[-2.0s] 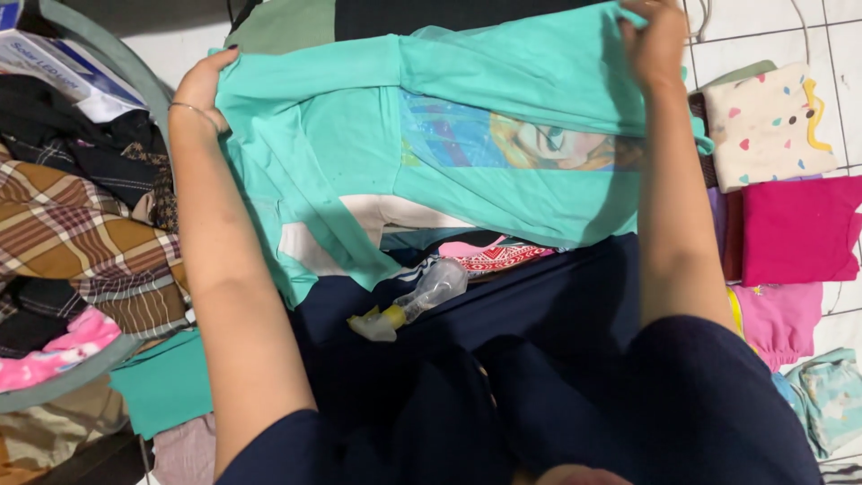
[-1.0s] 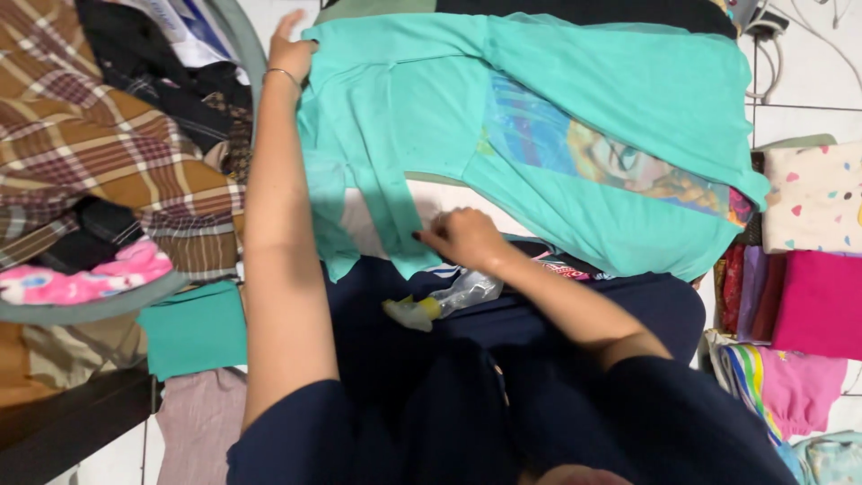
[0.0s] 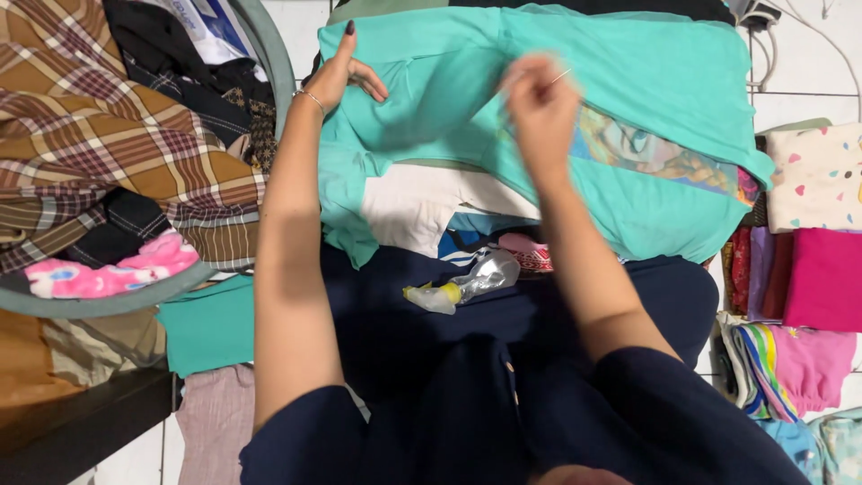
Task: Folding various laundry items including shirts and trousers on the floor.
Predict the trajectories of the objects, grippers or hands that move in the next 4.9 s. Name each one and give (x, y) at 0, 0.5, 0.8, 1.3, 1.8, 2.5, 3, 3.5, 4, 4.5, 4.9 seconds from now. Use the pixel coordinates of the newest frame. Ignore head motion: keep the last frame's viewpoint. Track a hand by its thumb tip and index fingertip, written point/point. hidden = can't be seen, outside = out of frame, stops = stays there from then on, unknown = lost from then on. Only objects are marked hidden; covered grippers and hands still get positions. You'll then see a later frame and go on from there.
mint green long-sleeved dress with cartoon print: (532, 121) (523, 107) (501, 97) (501, 97) (481, 94) (483, 94) (489, 96) (516, 87) (493, 69) (487, 58) (490, 49)
left hand: (349, 27)/(382, 90) (402, 66)/(392, 41) (477, 168)/(474, 150) (510, 161)/(507, 163) (529, 158)/(535, 159) (468, 104)/(473, 105) (309, 86)/(313, 87) (252, 76)/(271, 80) (257, 64)/(266, 68) (283, 65)/(283, 62) outside/(331, 16)
right hand: (513, 85)/(511, 94) (552, 153)/(557, 144) (517, 190)/(521, 182) (508, 215)/(498, 205) (572, 184)/(539, 174) (691, 210)/(680, 180) (729, 213)/(725, 196) (845, 114)/outside outside (544, 16)/outside (366, 69)/(361, 55)

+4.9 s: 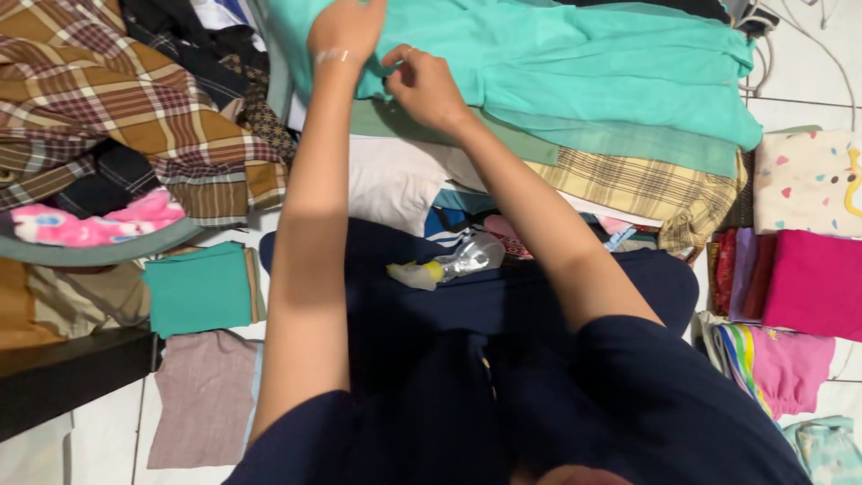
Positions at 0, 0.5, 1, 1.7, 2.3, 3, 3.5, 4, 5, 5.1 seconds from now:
mint green long-sleeved dress with cartoon print: (519, 65) (543, 74) (533, 75) (535, 80) (540, 81) (550, 85) (542, 75) (540, 71) (516, 76) (517, 78)
left hand: outside/(359, 20) (350, 56)/(342, 55) (398, 70)/(382, 45) (399, 73)/(386, 54) (405, 90)/(374, 72) (411, 81)/(385, 52) (407, 78)/(402, 51) (411, 75)/(399, 61) (378, 39)/(384, 34) (374, 32)/(384, 27)
right hand: (394, 77)/(389, 62) (458, 55)/(455, 41) (373, 27)/(365, 20) (461, 19)/(453, 16) (335, 94)/(326, 86) (580, 45)/(582, 20) unknown

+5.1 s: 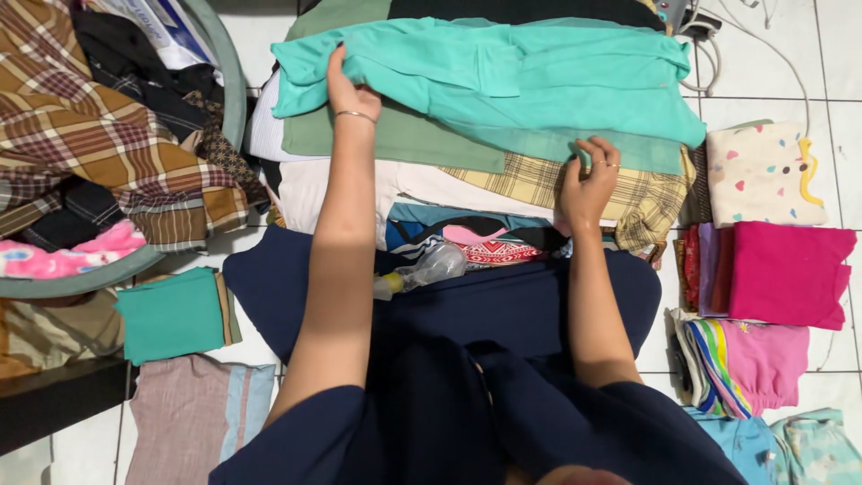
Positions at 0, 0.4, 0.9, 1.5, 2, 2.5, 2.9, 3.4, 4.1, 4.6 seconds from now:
mint green long-sleeved dress with cartoon print: (488, 81) (498, 80) (446, 89) (428, 112) (425, 113) (430, 106) (431, 111) (429, 108) (426, 107) (417, 109)
left hand: (342, 46)/(352, 40) (334, 40)/(345, 27) (242, 72)/(256, 47) (208, 114)/(225, 90) (213, 116)/(228, 90) (212, 118)/(228, 92) (208, 117)/(226, 90) (205, 112)/(221, 89) (198, 111)/(214, 88) (197, 113)/(215, 88)
right hand: (578, 157)/(580, 140) (582, 164)/(584, 147) (645, 179)/(650, 164) (635, 84)/(631, 90) unknown

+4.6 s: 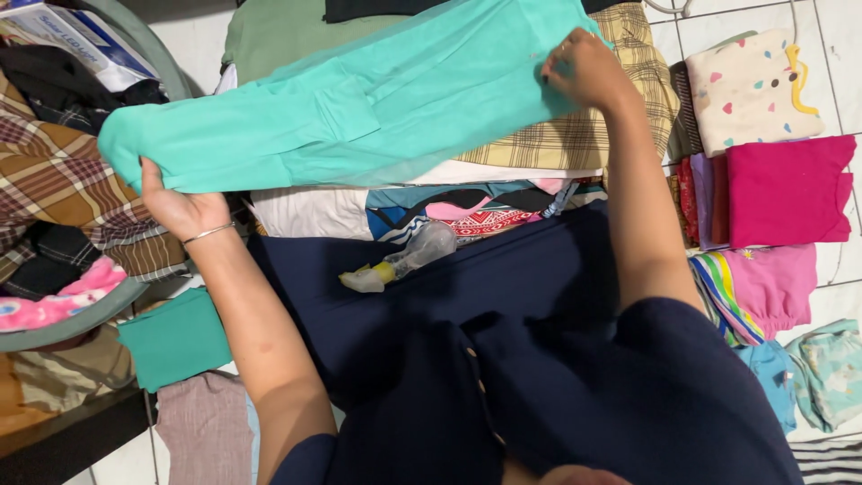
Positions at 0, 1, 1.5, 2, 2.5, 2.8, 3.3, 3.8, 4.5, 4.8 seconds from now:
mint green long-sleeved dress with cartoon print: (370, 108) (366, 105) (461, 67) (465, 72) (468, 73) (458, 73) (401, 87) (415, 85) (429, 84) (440, 89)
left hand: (139, 155)/(153, 124) (142, 154)/(153, 125) (474, 121)/(468, 65) (471, 101)/(451, 54) (415, 111)/(395, 75) (375, 116)/(339, 87) (293, 97)/(288, 84) (441, 65)/(418, 27) (406, 84)/(402, 88) (419, 95)/(432, 85)
right hand: (548, 76)/(546, 68) (530, 12)/outside outside/(487, 8) (575, 10)/(566, 7) (570, 7)/outside (561, 37)/outside (546, 61)/(554, 49) (481, 27)/(447, 45) (475, 83)/(499, 82) (495, 64)/(485, 68)

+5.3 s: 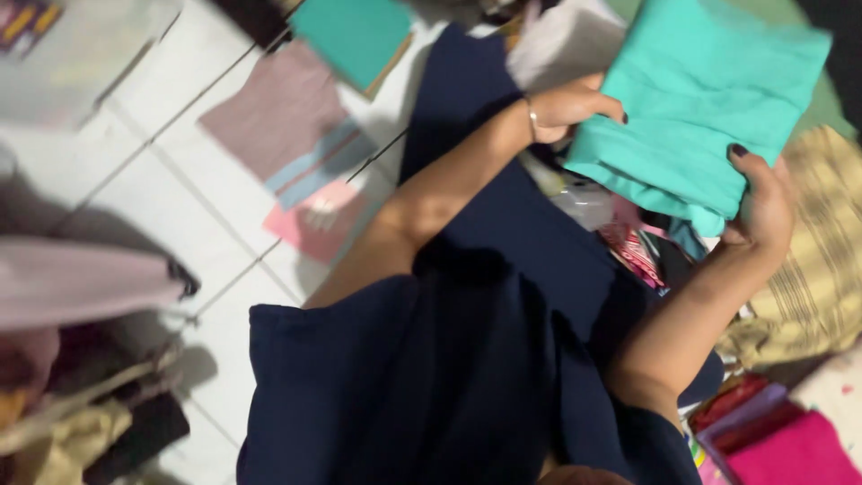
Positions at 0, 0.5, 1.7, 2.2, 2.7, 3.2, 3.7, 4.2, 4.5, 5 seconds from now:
mint green long-sleeved dress with cartoon print: (700, 108) (312, 99) (297, 113) stops
clear spray bottle with yellow nozzle: (579, 205) (579, 205) (597, 195) (694, 202) (832, 288) outside (861, 226) (677, 232) (544, 174) (612, 154)
left hand: (623, 117)/(641, 97) (304, 146)/(303, 114) (578, 54)/(581, 16) unknown
right hand: (738, 154)/(740, 122) (370, 99)/(354, 67) (579, 209)/(566, 181) (690, 177)/(703, 169) outside outside (856, 163)/outside (639, 241)/(684, 218) (508, 215)/(504, 182) outside

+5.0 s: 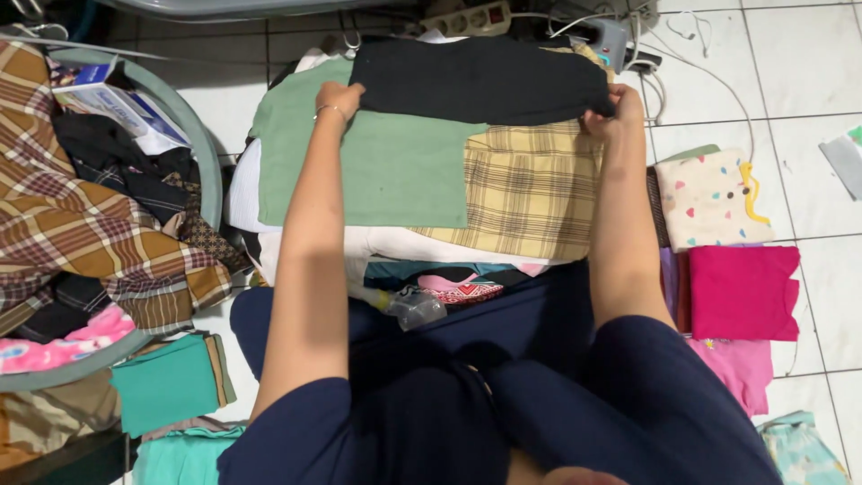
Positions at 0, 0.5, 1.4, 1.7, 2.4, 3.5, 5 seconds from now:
black trousers: (478, 81) (484, 80) (466, 138) (462, 155) (449, 155) (492, 158) (480, 136)
left hand: (362, 88)/(355, 99) (318, 70)/(326, 70) (334, 121)/(329, 131) (337, 107)/(325, 114) (309, 158)/(307, 160) (470, 158)/(463, 122) (443, 138)/(429, 119)
right hand: (611, 82)/(603, 86) (653, 81)/(663, 52) (602, 111)/(600, 114) (595, 132)/(611, 143) (597, 135)/(611, 144) (578, 141)/(589, 145) (518, 142)/(541, 111)

